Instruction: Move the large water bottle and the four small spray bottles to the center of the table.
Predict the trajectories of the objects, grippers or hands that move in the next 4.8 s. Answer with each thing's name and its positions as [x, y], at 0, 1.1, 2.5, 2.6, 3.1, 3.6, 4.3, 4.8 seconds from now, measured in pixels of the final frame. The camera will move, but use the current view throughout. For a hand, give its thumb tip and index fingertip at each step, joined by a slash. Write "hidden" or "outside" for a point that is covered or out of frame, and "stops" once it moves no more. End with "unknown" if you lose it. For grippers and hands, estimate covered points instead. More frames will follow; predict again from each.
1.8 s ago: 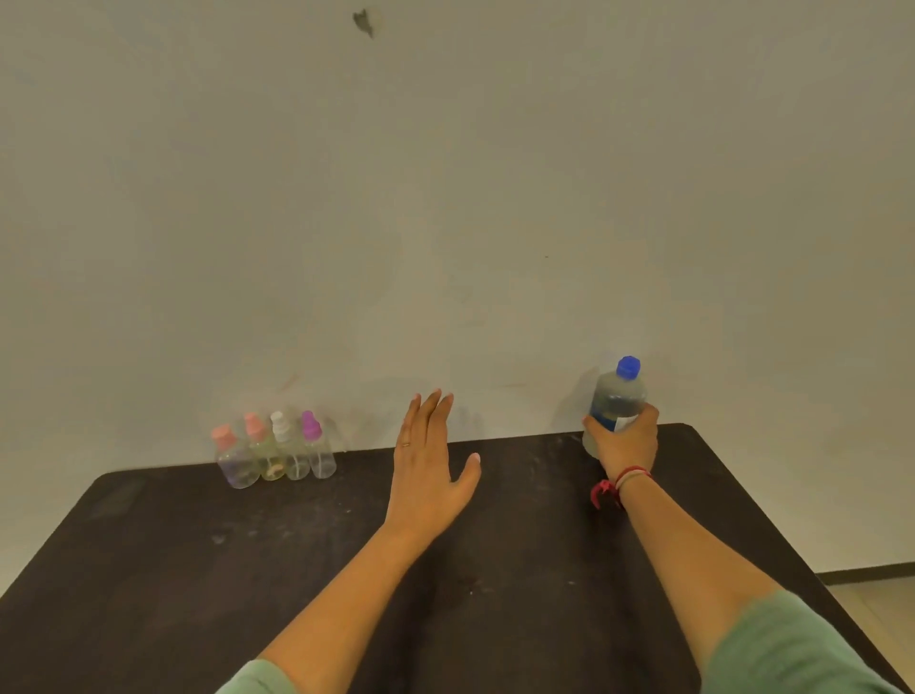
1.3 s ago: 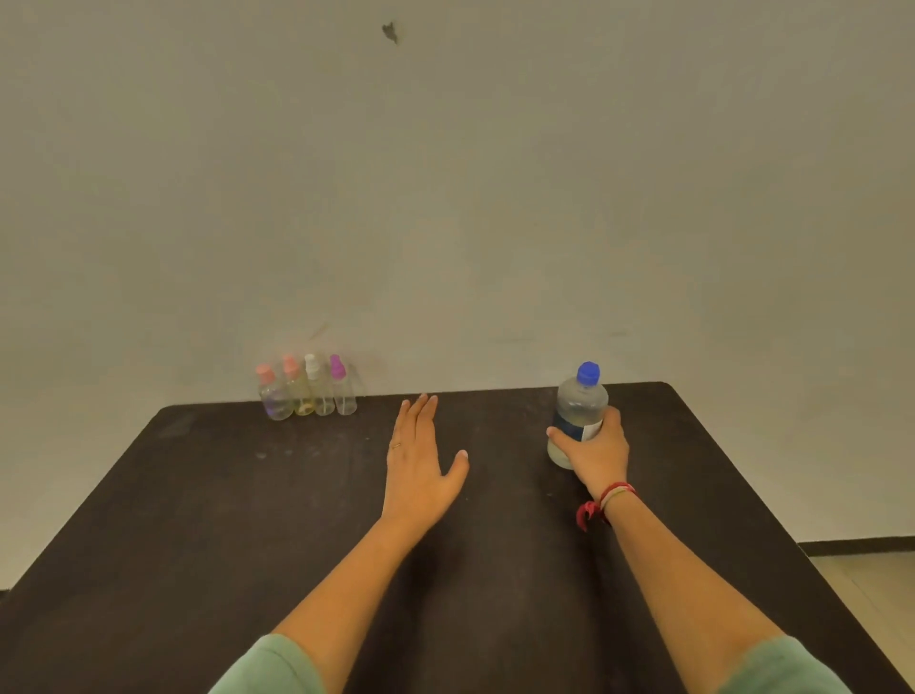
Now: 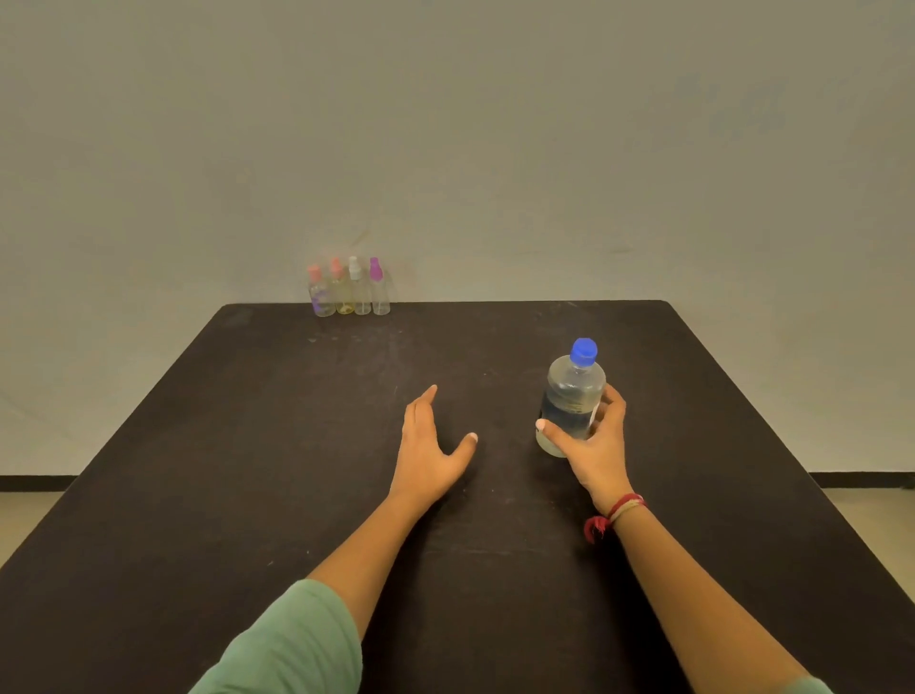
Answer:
blue bottle cap: [583, 351] [603, 355] stops
small clear bottle for purple nozzle: [379, 293] [379, 293] [444, 390] stops
purple spray nozzle: [376, 268] [376, 268] [446, 363] [450, 366] stops
small clear bottle for white nozzle: [360, 293] [360, 293] [360, 293] [360, 293] [360, 293] [360, 293] [362, 304] [364, 378]
white spray nozzle: [355, 268] [355, 268] [355, 268] [355, 268] [355, 268] [355, 268] [358, 280] [358, 350]
left hand: [474, 432]/[432, 383] [345, 360]/[306, 339] [356, 363]/[338, 346] [358, 363]/[340, 347] [355, 362]/[337, 344] [319, 350]/[299, 342] [316, 342]/[299, 336] [324, 347]/[305, 338]
right hand: [537, 425]/[592, 379] [377, 316]/[398, 306] [428, 400]/[443, 388] [432, 404]/[447, 391] [402, 418]/[446, 380] [345, 329]/[368, 317] [352, 315]/[368, 304] [350, 390]/[371, 365]

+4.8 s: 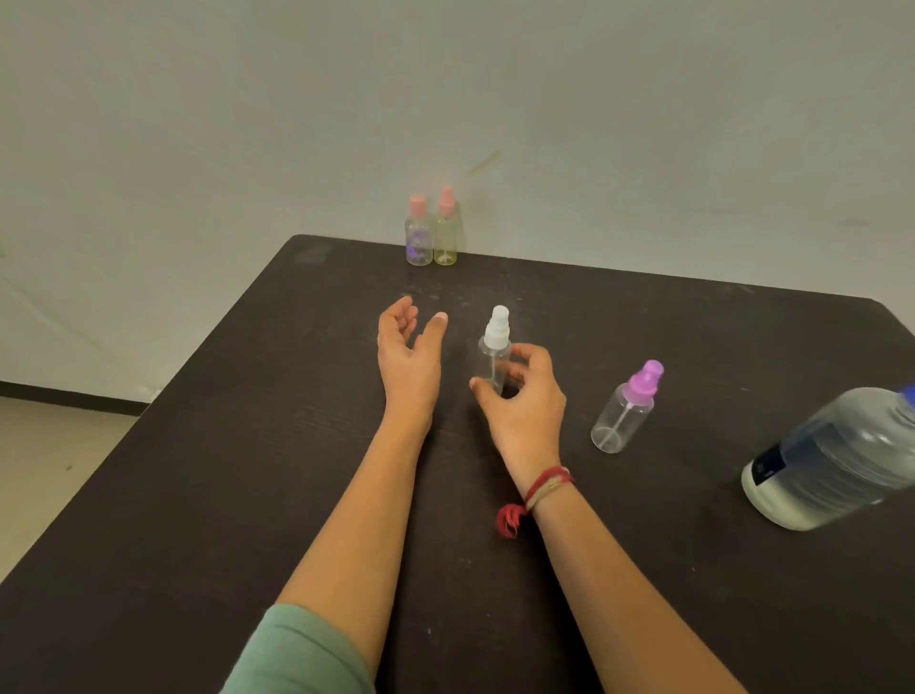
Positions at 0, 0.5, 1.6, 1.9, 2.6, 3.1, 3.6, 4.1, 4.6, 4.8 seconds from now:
small clear bottle for white nozzle: [490, 363] [506, 400] stops
white spray nozzle: [497, 326] [517, 358] stops
yellowish spray bottle with pink nozzle: [446, 229] [446, 229] [447, 222] [449, 222] [406, 359] [409, 372] stops
purple-tinted bottle with pink cap: [419, 232] [419, 232] [419, 232] [419, 232] [419, 232] [419, 232] [419, 228] [376, 283] [331, 374] [328, 372]
left hand: [439, 313]/[410, 296] [441, 316]/[413, 298] [361, 303]/[333, 283] [357, 299]/[328, 283] [362, 318]/[351, 297] [420, 284]/[374, 260] [437, 245]/[404, 237] [400, 300]/[373, 298] [351, 403]/[325, 387] [353, 397]/[325, 381]
right hand: [472, 378]/[503, 347] [478, 427]/[542, 372] [428, 258]/[477, 226] [443, 247]/[472, 224] [390, 388]/[413, 366] [385, 404]/[438, 344] [380, 407]/[427, 339] [384, 410]/[420, 349] [392, 409]/[418, 363] [395, 409]/[420, 363]

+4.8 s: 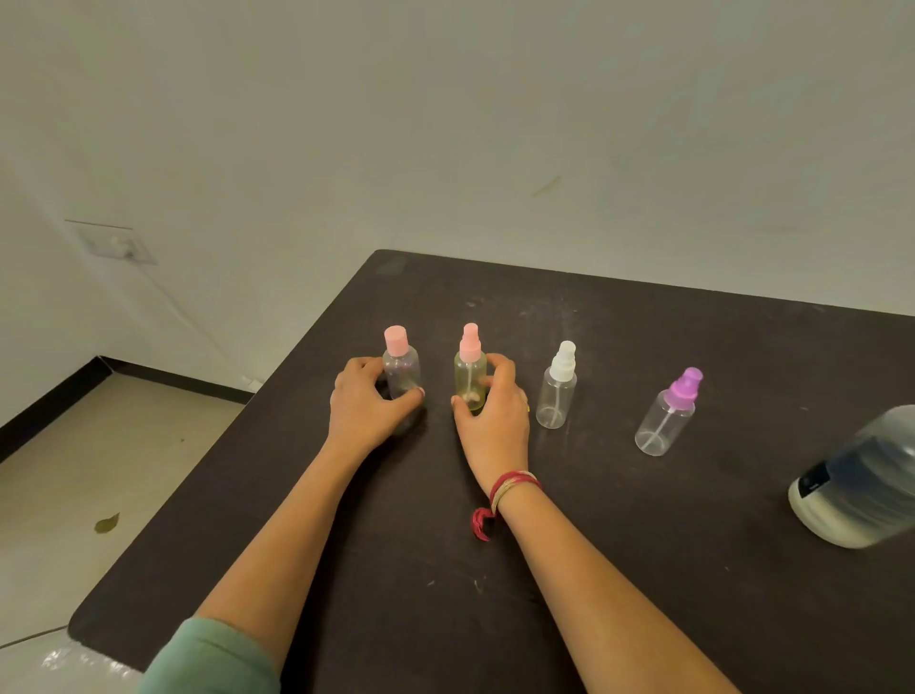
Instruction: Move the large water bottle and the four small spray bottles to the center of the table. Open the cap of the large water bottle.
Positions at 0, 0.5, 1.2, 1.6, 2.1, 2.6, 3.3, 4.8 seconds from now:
large clear water bottle: [861, 481] [861, 481] [861, 481] [861, 481] [807, 489] [747, 489] [763, 503] [781, 508]
blue bottle cap: hidden outside outside outside [880, 426] [789, 446] hidden [864, 459]
left hand: [421, 387]/[398, 373] [430, 387]/[389, 352] [755, 532]/[729, 467] [854, 559]/[791, 481] [878, 606]/[764, 458] [816, 569]/[758, 478] [822, 573]/[774, 475] [818, 569]/[789, 477]
right hand: [456, 399]/[479, 361] [451, 408]/[485, 361] [762, 538]/[822, 503] [904, 516]/outside [806, 529]/[891, 470] [835, 437]/outside [789, 445]/[897, 464] [832, 520]/[802, 411]

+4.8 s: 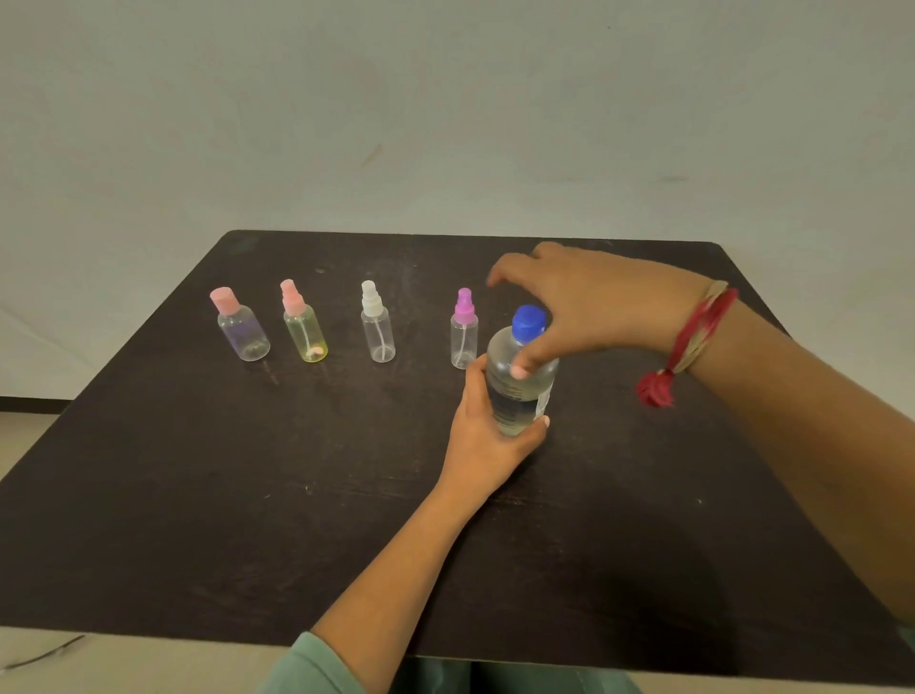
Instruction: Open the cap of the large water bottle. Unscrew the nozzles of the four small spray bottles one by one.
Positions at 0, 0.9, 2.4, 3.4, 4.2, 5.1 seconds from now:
large clear water bottle: [520, 379] [530, 371] [583, 308] stops
blue bottle cap: [529, 322] [609, 365] [622, 369] stops
left hand: [548, 417]/[510, 351] [551, 414]/[506, 353] [593, 366]/[532, 312] [482, 344]/[465, 344] [481, 343]/[462, 339] [483, 344]/[462, 333]
right hand: [506, 365]/[502, 298] [591, 367]/[614, 346] [631, 376]/[668, 350] [452, 309]/[455, 298] [444, 321]/[462, 303] [459, 317]/[458, 306]

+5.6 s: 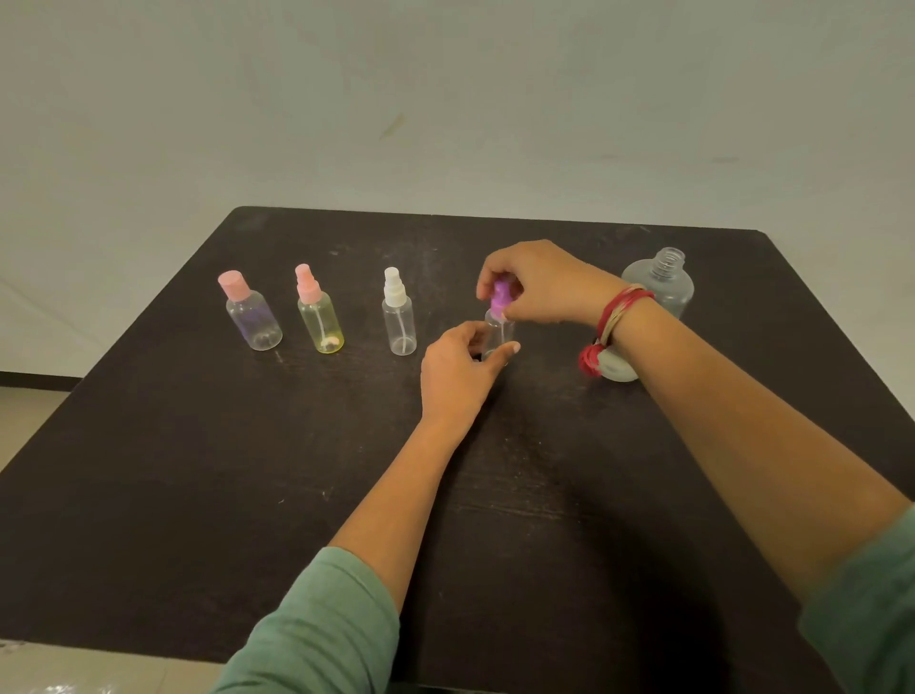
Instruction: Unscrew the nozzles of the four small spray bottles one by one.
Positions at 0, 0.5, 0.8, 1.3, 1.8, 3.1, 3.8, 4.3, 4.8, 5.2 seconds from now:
small clear bottle for purple nozzle: [496, 333] [496, 333] [497, 330] [499, 330] [501, 333] [477, 318] stops
purple spray nozzle: [502, 295] [506, 291] [548, 252] [601, 294] [551, 356] [509, 367] stops
small clear bottle for white nozzle: [399, 326] [399, 326] [399, 326] [399, 326] [399, 326] [399, 326] [424, 353] stops
white spray nozzle: [393, 286] [393, 286] [393, 286] [393, 286] [393, 286] [393, 286] [424, 320] stops
left hand: [515, 340]/[489, 324] [515, 341]/[488, 324] [515, 342]/[488, 327] [518, 341]/[487, 324] [515, 358]/[491, 320] [421, 367]/[382, 324] [445, 366]/[412, 330] [454, 366]/[416, 344] stops
right hand: [501, 311]/[476, 291] [509, 304]/[476, 291] [540, 272]/[513, 245] [580, 303]/[589, 278] [543, 348]/[555, 351] [382, 319]/[421, 273] [404, 356]/[427, 329] [402, 317]/[422, 304] [407, 328]/[410, 318] [396, 330]/[427, 317]

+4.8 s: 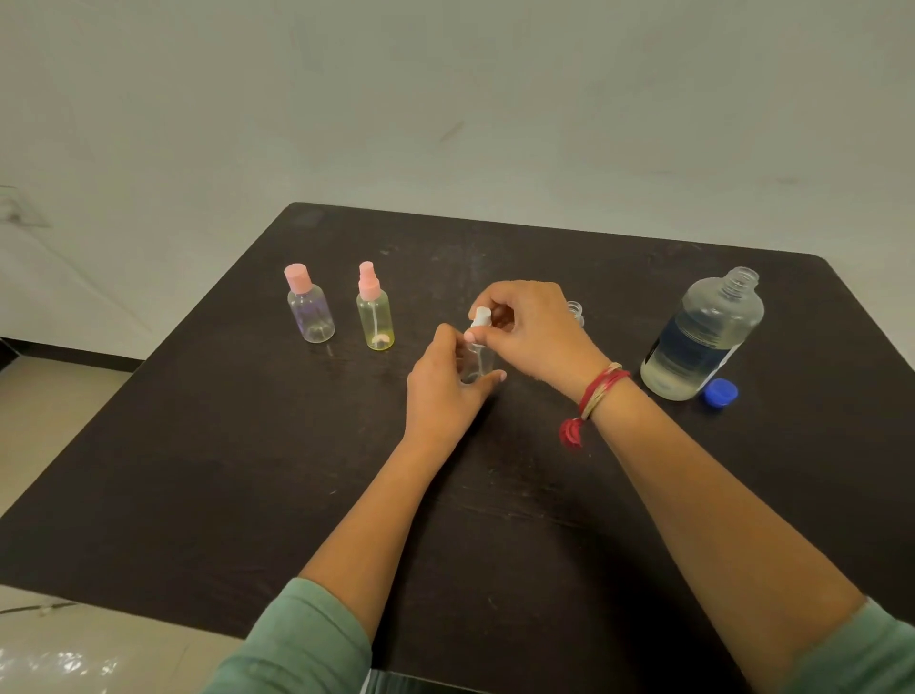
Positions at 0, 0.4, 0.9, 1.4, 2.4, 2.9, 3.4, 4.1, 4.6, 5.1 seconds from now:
white spray nozzle: [480, 321] [482, 317] [481, 326] [483, 317] [484, 321] [484, 321] [483, 320] [483, 319] [480, 317] [519, 269]
right hand: [466, 330]/[470, 320] [456, 332]/[486, 321] [468, 340]/[465, 336] [463, 331]/[478, 315] [492, 343]/[463, 325] [481, 354]/[448, 286] [460, 345]/[457, 280] [466, 339]/[483, 278] [462, 335]/[488, 274] [505, 292]/[532, 242]

